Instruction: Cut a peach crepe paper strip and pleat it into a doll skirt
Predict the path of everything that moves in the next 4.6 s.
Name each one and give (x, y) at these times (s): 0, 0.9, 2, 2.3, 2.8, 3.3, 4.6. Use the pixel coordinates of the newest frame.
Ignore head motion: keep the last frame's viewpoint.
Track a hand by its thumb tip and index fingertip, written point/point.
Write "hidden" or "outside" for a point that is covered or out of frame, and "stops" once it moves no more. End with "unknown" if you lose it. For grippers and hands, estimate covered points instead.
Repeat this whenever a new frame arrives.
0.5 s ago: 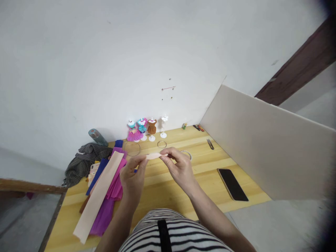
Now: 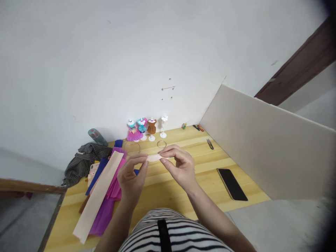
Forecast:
small peach crepe paper piece: (154, 158) (154, 161) (157, 159) (157, 159) (159, 159) (160, 162) (154, 160)
left hand: (146, 163)/(146, 161) (148, 165)/(149, 149) (154, 161)/(157, 160) (153, 161)/(155, 161) (151, 160)/(154, 160) (154, 163)/(155, 165) (148, 164)/(148, 164)
right hand: (161, 158)/(161, 159) (162, 158)/(162, 157) (163, 158)/(162, 159) (162, 157)/(163, 158) (156, 168)/(155, 151) (156, 165)/(159, 165) (150, 165)/(149, 154)

